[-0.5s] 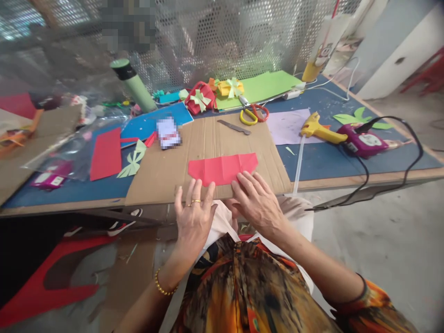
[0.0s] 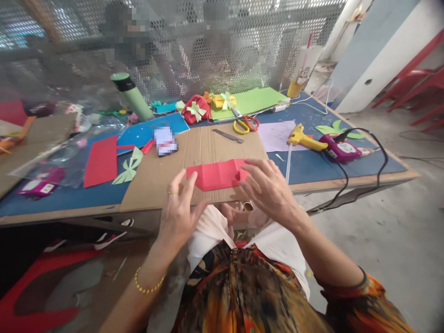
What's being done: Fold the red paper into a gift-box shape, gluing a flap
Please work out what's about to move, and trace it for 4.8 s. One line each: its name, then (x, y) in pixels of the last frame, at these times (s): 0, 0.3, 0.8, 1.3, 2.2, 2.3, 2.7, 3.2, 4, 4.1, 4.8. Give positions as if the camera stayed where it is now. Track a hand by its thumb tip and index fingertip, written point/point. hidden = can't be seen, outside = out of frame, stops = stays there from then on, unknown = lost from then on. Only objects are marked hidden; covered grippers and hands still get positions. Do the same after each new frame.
creased red paper sheet: (219, 175) (216, 175) (215, 182) (217, 184) (214, 159) (213, 159) (214, 163) (217, 163) (216, 157) (216, 157) (223, 152)
yellow hot glue gun: (305, 140) (305, 140) (305, 140) (305, 140) (300, 137) (300, 136) (287, 130) stops
left hand: (208, 198)/(197, 171) (209, 184)/(207, 170) (186, 190)/(193, 194) (213, 173)/(216, 169) (207, 149)/(207, 149) (206, 150)/(205, 151) (207, 153)/(207, 154) (211, 150)/(211, 150) (208, 140)/(209, 143) (208, 139)/(209, 143) (213, 138)/(214, 146)
right hand: (240, 180)/(236, 170) (225, 172)/(229, 165) (234, 170)/(236, 171) (225, 168)/(228, 169) (308, 141)/(302, 144) (308, 140)/(303, 144) (295, 130)/(292, 133) (239, 135)/(236, 140) (219, 148)/(225, 150) (217, 146)/(226, 149) (221, 145)/(218, 147)

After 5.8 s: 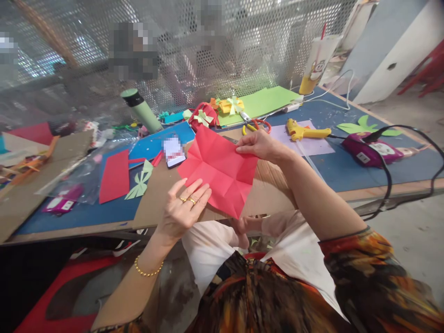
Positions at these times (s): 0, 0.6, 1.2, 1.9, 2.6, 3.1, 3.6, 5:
creased red paper sheet: (219, 172) (215, 173) (219, 176) (223, 178) (224, 179) (222, 180) stops
left hand: (200, 199)/(218, 191) (194, 205)/(210, 197) (193, 201)/(209, 196) (228, 197)/(217, 174) (226, 201)/(218, 176) (204, 157)/(202, 147) (216, 155)/(207, 152) (209, 148)/(211, 151)
right hand: (233, 153)/(234, 152) (234, 151)/(241, 150) (234, 157)/(239, 155) (234, 158)/(238, 157) (236, 162)/(235, 154) (233, 164)/(234, 158) (235, 156)/(237, 156) (230, 149)/(242, 154)

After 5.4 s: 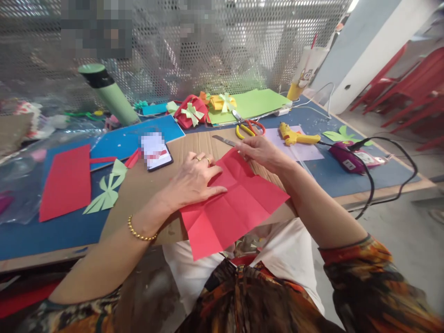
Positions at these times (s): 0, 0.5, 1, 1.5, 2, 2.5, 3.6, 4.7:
creased red paper sheet: (230, 199) (228, 192) (219, 189) (221, 188) (222, 186) stops
left hand: (225, 187)/(218, 174) (186, 153)/(182, 145) (186, 190)/(177, 198) (183, 186)/(173, 193) (184, 190)/(177, 194) (185, 186)/(179, 189) (187, 176)/(190, 176) (189, 178)/(193, 171)
right hand: (229, 145)/(243, 156) (240, 171)/(231, 148) (233, 169)/(244, 162) (235, 167)/(246, 165) (234, 169)/(243, 163) (234, 167)/(245, 163) (234, 168)/(242, 163) (234, 168)/(238, 164)

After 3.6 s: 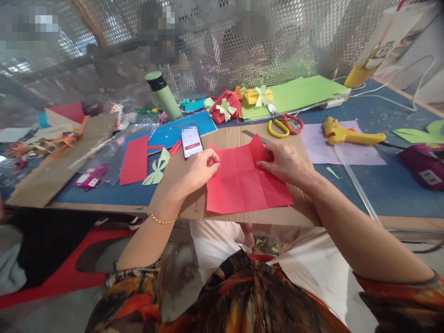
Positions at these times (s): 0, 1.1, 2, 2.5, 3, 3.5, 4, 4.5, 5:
creased red paper sheet: (243, 176) (243, 178) (244, 175) (245, 175) (242, 178) (239, 185) (248, 186) (251, 187) (253, 191)
left hand: (214, 166)/(216, 166) (215, 168)/(220, 162) (204, 172)/(215, 170) (206, 169)/(214, 173) (207, 159)/(209, 147) (209, 156)/(213, 148) (223, 162)/(225, 150) (221, 169)/(228, 154) (221, 176)/(231, 156)
right hand: (259, 163)/(268, 159) (259, 164)/(264, 160) (262, 160)/(270, 160) (262, 158)/(270, 159) (259, 157)/(271, 158) (255, 160)/(260, 160) (255, 163)/(263, 161) (254, 163)/(260, 155) (248, 163)/(236, 162)

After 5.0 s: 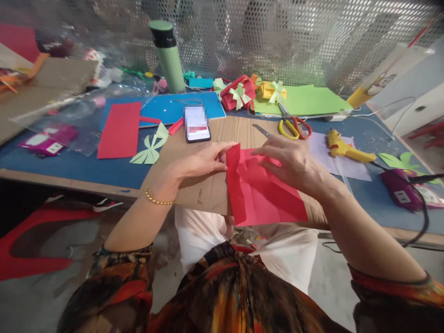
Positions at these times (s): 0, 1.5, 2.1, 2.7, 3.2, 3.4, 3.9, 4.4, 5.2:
creased red paper sheet: (260, 187) (262, 190) (263, 188) (262, 188) (262, 187) (262, 187) (259, 189) (248, 155) (257, 120)
left hand: (228, 167)/(239, 147) (233, 169)/(242, 156) (235, 166)/(240, 161) (233, 168)/(239, 164) (230, 163)/(240, 156) (232, 157)/(239, 154) (235, 153)/(237, 134) unknown
right hand: (262, 158)/(249, 155) (246, 171)/(238, 176) (250, 168)/(243, 167) (247, 168)/(236, 164) (246, 170)/(237, 167) (246, 170)/(236, 167) (252, 162)/(238, 149) (271, 145)/(258, 143) (284, 126)/(277, 132)

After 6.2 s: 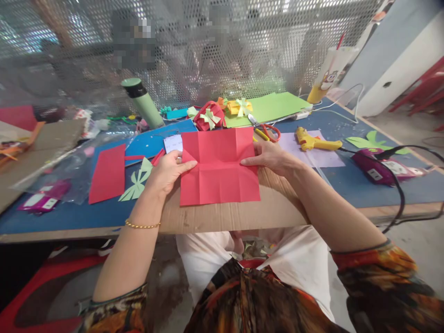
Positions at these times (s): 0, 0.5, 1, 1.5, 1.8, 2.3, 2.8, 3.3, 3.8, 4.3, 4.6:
creased red paper sheet: (219, 166) (221, 168) (221, 171) (224, 174) (226, 174) (231, 175) (232, 177) (230, 179) (232, 183) stops
left hand: (199, 164)/(192, 156) (203, 164)/(195, 162) (202, 168)/(191, 171) (201, 169)/(193, 176) (199, 171)/(195, 159) (211, 180)/(198, 142) unknown
right hand: (237, 164)/(240, 157) (237, 154)/(244, 156) (238, 161)/(242, 157) (239, 161)/(249, 158) (241, 161)/(249, 155) (238, 166)/(244, 142) (240, 173)/(249, 131) (241, 170)/(249, 133) (252, 155)/(253, 149) (246, 156)/(250, 159) (243, 152)/(252, 163)

